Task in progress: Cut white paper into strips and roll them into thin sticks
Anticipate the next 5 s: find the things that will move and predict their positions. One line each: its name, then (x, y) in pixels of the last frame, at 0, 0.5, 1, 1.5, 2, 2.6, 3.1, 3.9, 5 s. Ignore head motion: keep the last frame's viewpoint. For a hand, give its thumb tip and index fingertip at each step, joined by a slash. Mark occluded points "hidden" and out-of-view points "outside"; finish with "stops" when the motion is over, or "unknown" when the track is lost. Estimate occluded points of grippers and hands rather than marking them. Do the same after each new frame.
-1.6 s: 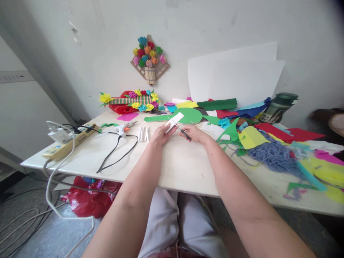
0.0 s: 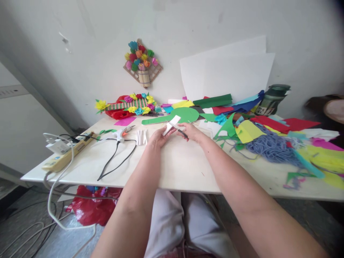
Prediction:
black-handled scissors: (178, 130) (182, 125) (184, 123) (184, 123) (181, 126) (181, 129) (181, 130) (180, 132) (179, 132)
left hand: (167, 127)/(168, 124) (169, 125)/(169, 124) (176, 127)/(176, 128) (179, 132)/(179, 131) (172, 127)/(171, 126) (168, 125)/(169, 125) stops
right hand: (175, 134)/(177, 125) (177, 127)/(179, 127) (177, 128)/(181, 122) (179, 128)/(180, 121) (176, 130)/(179, 129) (175, 131)/(180, 133) (175, 133)/(180, 135) (177, 136)/(178, 136) (175, 136)/(177, 136)

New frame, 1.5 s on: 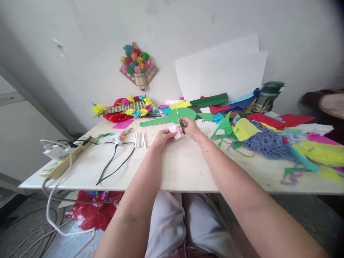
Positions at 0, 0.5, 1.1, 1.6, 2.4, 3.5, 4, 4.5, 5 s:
white paper strip: (173, 129) (167, 127) (164, 125) stops
black-handled scissors: (181, 123) (179, 127) (179, 130) (178, 131) (178, 132) stops
left hand: (177, 133)/(177, 131) (169, 128)/(169, 127) (166, 126)/(166, 127) (164, 126)/(165, 127) stops
right hand: (176, 129)/(177, 122) (174, 131)/(177, 130) (173, 132)/(178, 134) (173, 134)/(178, 136) (175, 137)/(176, 136) (173, 137)/(175, 137) (172, 138)/(175, 137) (173, 138)/(174, 137) (172, 138)/(173, 133)

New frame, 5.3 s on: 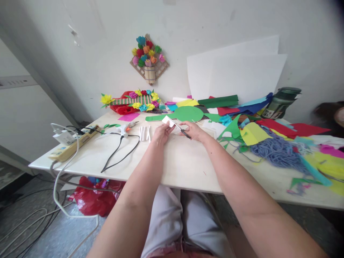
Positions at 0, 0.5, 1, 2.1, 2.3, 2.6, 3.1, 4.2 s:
white paper strip: (168, 121) (169, 121) (171, 121) (172, 122) (172, 122) (171, 122) (174, 123) (174, 126)
right hand: (178, 135)/(179, 126) (179, 134)/(180, 124) (179, 135)/(181, 124) (180, 133)/(182, 119) stops

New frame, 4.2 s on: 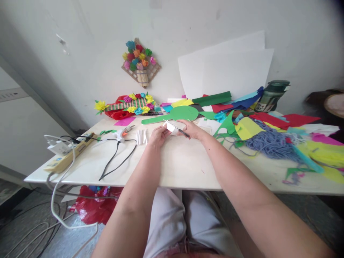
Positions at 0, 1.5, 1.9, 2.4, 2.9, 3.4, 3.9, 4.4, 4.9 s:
black-handled scissors: (180, 130) (189, 121) (184, 128) (181, 129) stops
right hand: (175, 135)/(175, 121) (182, 123)/(186, 115) (179, 131)/(180, 122) (177, 135)/(178, 124) stops

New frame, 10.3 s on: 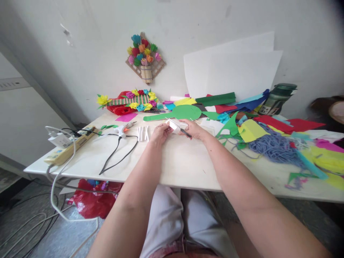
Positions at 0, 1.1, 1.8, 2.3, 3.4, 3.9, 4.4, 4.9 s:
white paper strip: (173, 125) (175, 125) (173, 123) (169, 121) (166, 118) stops
black-handled scissors: (182, 130) (181, 129) (183, 126) (187, 123) (181, 130) stops
right hand: (177, 135)/(178, 121) (176, 132)/(179, 121) (178, 129)/(182, 120) (180, 126)/(184, 125) (176, 135)/(179, 131) stops

